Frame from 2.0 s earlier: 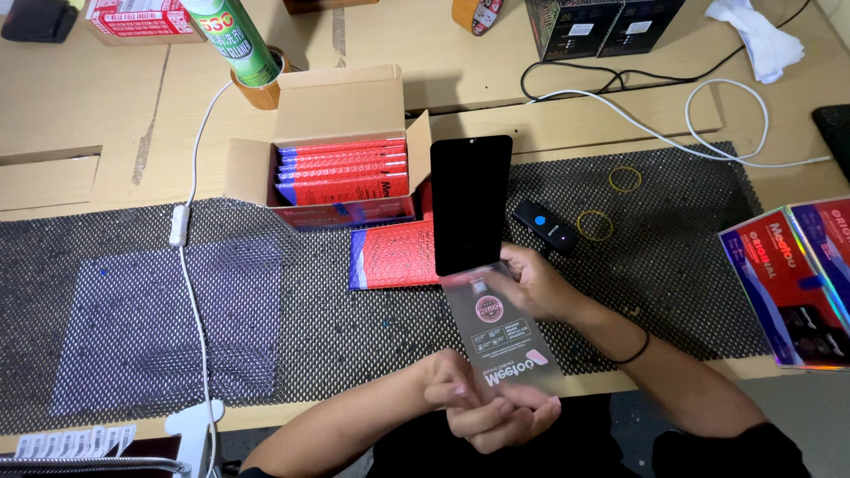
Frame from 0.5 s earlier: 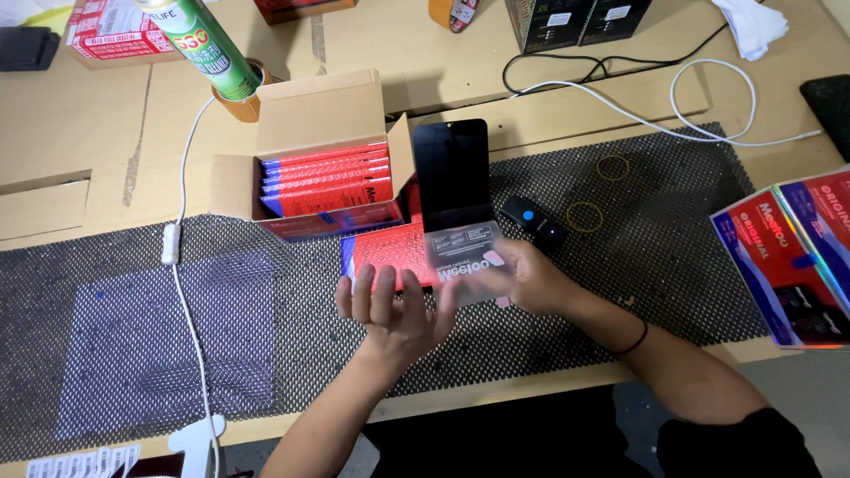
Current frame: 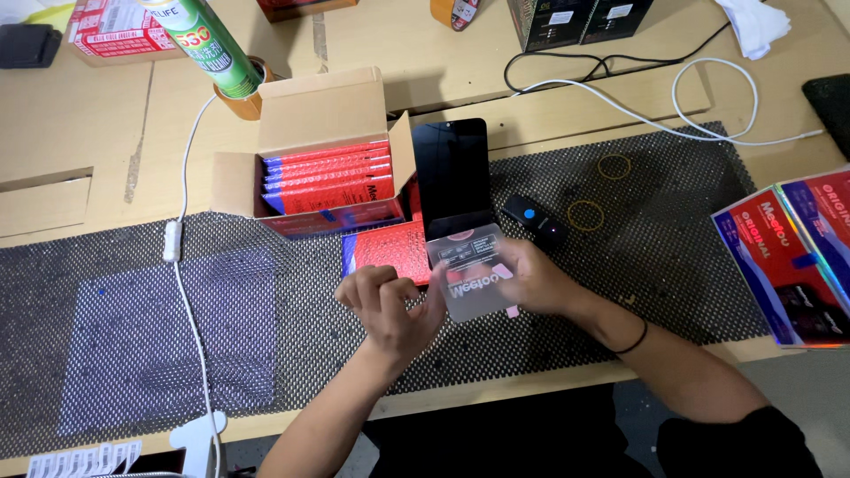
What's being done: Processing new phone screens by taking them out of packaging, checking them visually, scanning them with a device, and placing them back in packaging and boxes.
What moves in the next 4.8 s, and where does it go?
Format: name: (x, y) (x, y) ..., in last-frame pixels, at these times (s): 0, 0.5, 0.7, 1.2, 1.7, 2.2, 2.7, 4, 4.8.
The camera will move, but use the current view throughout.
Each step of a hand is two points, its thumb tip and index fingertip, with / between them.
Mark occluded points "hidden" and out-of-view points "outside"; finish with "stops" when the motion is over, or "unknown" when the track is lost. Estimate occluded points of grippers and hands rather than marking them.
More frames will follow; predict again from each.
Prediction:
black phone screen with printed film and orange flex cable: (453, 186) (450, 191) (450, 191) (433, 224) (421, 249) (431, 225) (424, 225) (448, 218) (451, 212)
left hand: (441, 268)/(412, 301) (454, 294)/(434, 306) (449, 290)/(432, 296) (406, 275)/(426, 248) (374, 263)/(386, 216) (406, 250)/(359, 195) (440, 266)/(450, 230) (439, 267)/(453, 245) (471, 285)/(453, 236)
right hand: (460, 270)/(460, 269) (470, 271)/(469, 273) (471, 270)/(467, 270) (459, 294)/(459, 299) (454, 304)/(456, 309) (457, 296)/(464, 306) (449, 302)/(447, 266) (489, 256)/(480, 246) (491, 254)/(479, 241)

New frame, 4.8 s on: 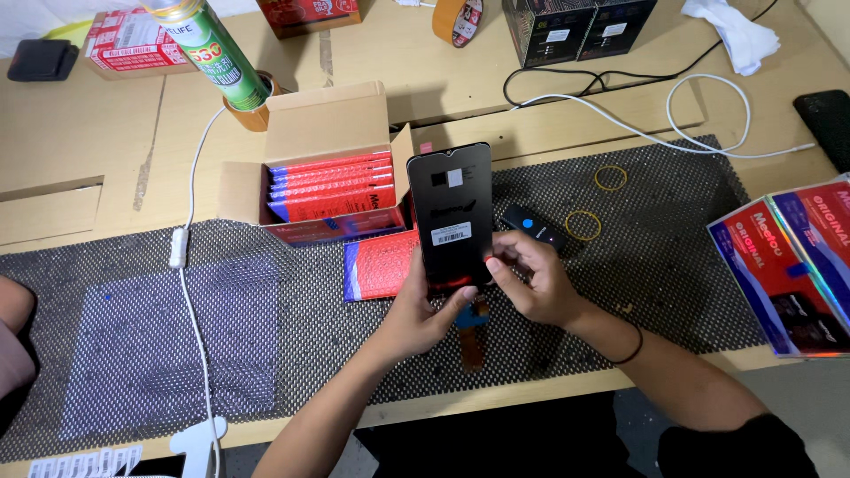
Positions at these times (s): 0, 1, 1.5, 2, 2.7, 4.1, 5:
black phone screen with printed film and orange flex cable: (452, 219) (440, 216) (441, 216) (441, 217) (445, 227) (414, 215) (420, 218)
left hand: (470, 290)/(453, 242) (442, 259)/(446, 252) (444, 259)/(446, 253) (442, 260)/(445, 255) (460, 275)/(458, 269) (429, 265)/(429, 259) (435, 266)/(434, 261)
right hand: (490, 260)/(478, 247) (467, 295)/(463, 239) (466, 307)/(465, 240) (467, 294)/(465, 237) (460, 303)/(468, 243) (476, 285)/(462, 244) (474, 292)/(462, 261)

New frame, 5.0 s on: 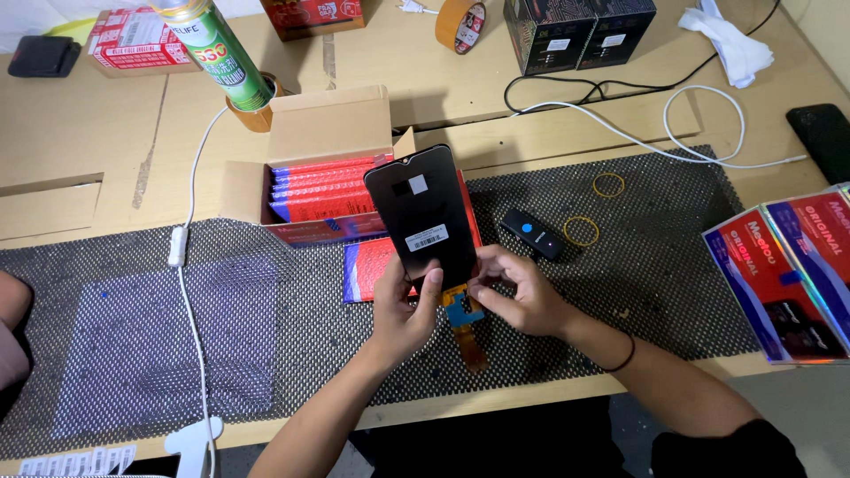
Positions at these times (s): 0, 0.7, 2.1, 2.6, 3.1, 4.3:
black phone screen with printed film and orange flex cable: (422, 220) (384, 201) (354, 187) (363, 191) (389, 202) (416, 210)
small black barcode scanner: (533, 234) (533, 234) (533, 234) (533, 234) (530, 232) (506, 260)
left hand: (437, 268)/(436, 262) (405, 251)/(403, 240) (379, 233)/(374, 221) (379, 240)/(373, 219) (401, 251)/(393, 227) (418, 256)/(416, 238)
right hand: (475, 294)/(462, 264) (449, 327)/(452, 277) (461, 356)/(444, 361) (466, 361)/(442, 367) (527, 247)/(540, 214) (500, 265)/(487, 248)

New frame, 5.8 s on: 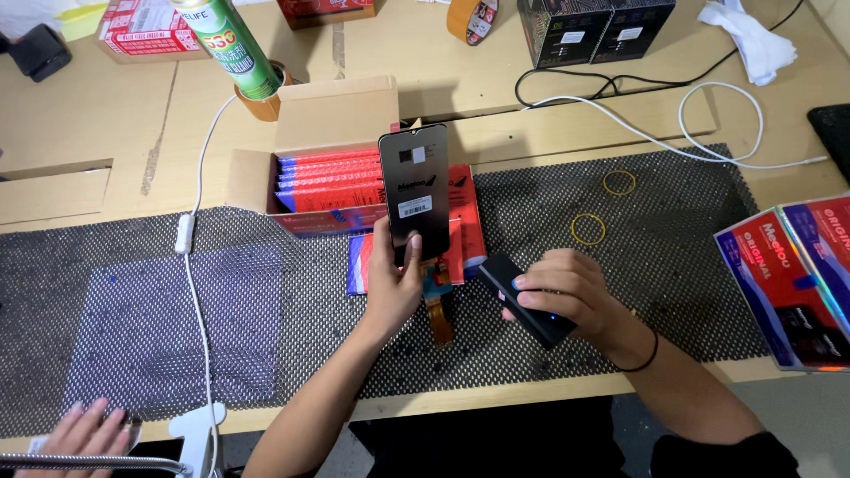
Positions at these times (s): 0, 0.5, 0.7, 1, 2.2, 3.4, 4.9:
black phone screen with printed film and orange flex cable: (416, 194) (416, 194) (416, 194) (415, 195) (420, 198) (512, 233) (527, 200)
small black barcode scanner: (526, 301) (525, 303) (525, 303) (523, 305) (520, 229) hidden hidden
left hand: (415, 237)/(412, 216) (415, 238)/(411, 219) (416, 236)/(412, 217) (415, 237)/(412, 216) (418, 241)/(416, 223) (464, 280)/(458, 239) (467, 281)/(436, 208)
right hand: (506, 309)/(514, 299) (508, 311)/(512, 301) (511, 311)/(513, 301) (508, 313)/(512, 303) (519, 235)/(523, 225) (527, 226)/(560, 157) (555, 205)/(602, 164)

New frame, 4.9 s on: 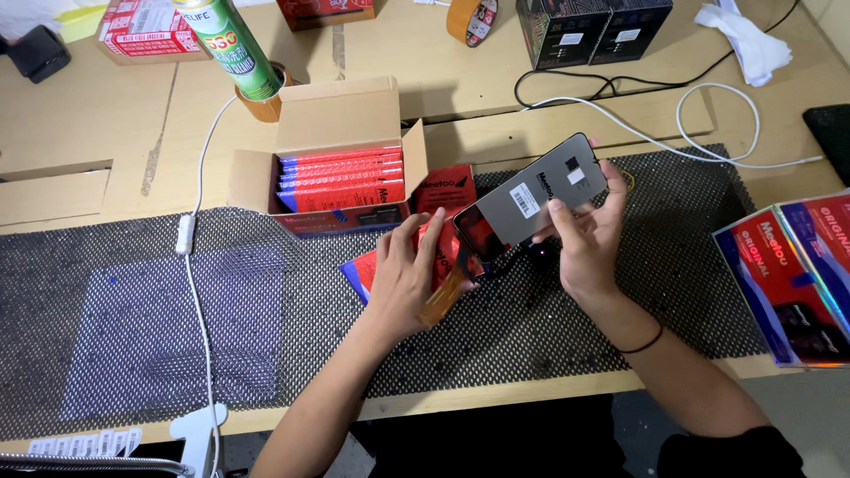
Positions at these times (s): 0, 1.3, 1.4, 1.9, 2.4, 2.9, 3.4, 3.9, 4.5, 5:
black phone screen with printed film and orange flex cable: (529, 200) (521, 206) (520, 206) (465, 233) hidden hidden hidden hidden hidden hidden
red and blue bubble sleeve: (404, 260) (419, 264) (417, 263) (412, 259) (418, 261) (437, 258) (336, 203) (341, 203) stops
left hand: (469, 281)/(440, 209) (479, 302)/(447, 215) (473, 299)/(447, 217) (471, 280)/(442, 237) (466, 284)/(452, 244) (428, 262)/(432, 233) (315, 214)/(329, 194) (363, 207)/(361, 205) (356, 204)/(337, 184) (343, 198)/(336, 158)
right hand: (556, 206)/(603, 166) (540, 217)/(582, 172) (542, 215)/(581, 174) (501, 249)/(517, 207) (475, 278)/(476, 244) (498, 256)/(494, 238) (504, 243)/(507, 220) (481, 260)/(478, 231) stops

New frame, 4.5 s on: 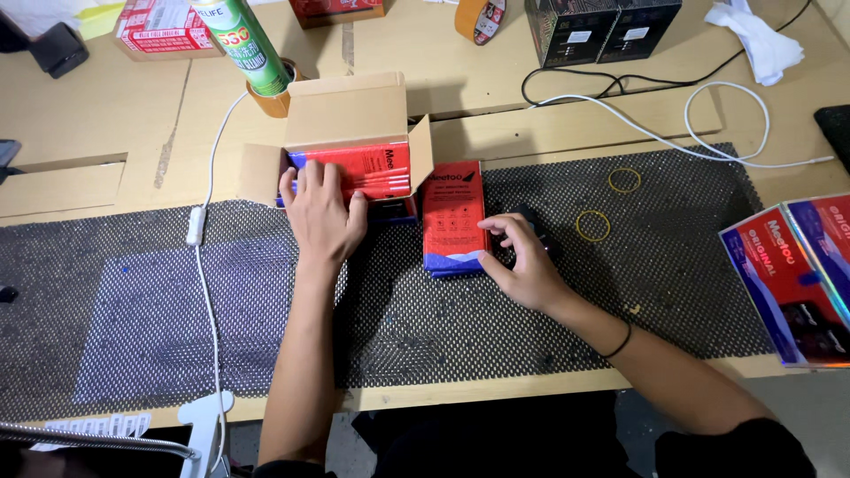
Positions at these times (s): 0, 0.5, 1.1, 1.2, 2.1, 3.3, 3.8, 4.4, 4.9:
red and blue bubble sleeve: (453, 215) (453, 215) (457, 216) (457, 216) (455, 218) (465, 238) (447, 234) (403, 224) (403, 224)
black phone screen with printed film: hidden hidden hidden hidden hidden (527, 221) (580, 205) (503, 273) (453, 226)
left hand: (361, 198)/(343, 179) (348, 193)/(343, 153) (373, 199)/(347, 167) (390, 210)/(375, 186) (467, 281)/(433, 192) (446, 277)/(454, 208) (448, 295)/(449, 221) (481, 295)/(489, 255) (448, 251)/(445, 230)
right hand: (483, 257)/(481, 226) (481, 259)/(479, 227) (487, 252)/(480, 234) (494, 253)/(486, 235) (482, 306)/(467, 269) (542, 208)/(525, 220) (671, 156)/(629, 159) (546, 214)/(514, 225) (465, 283)/(465, 271)

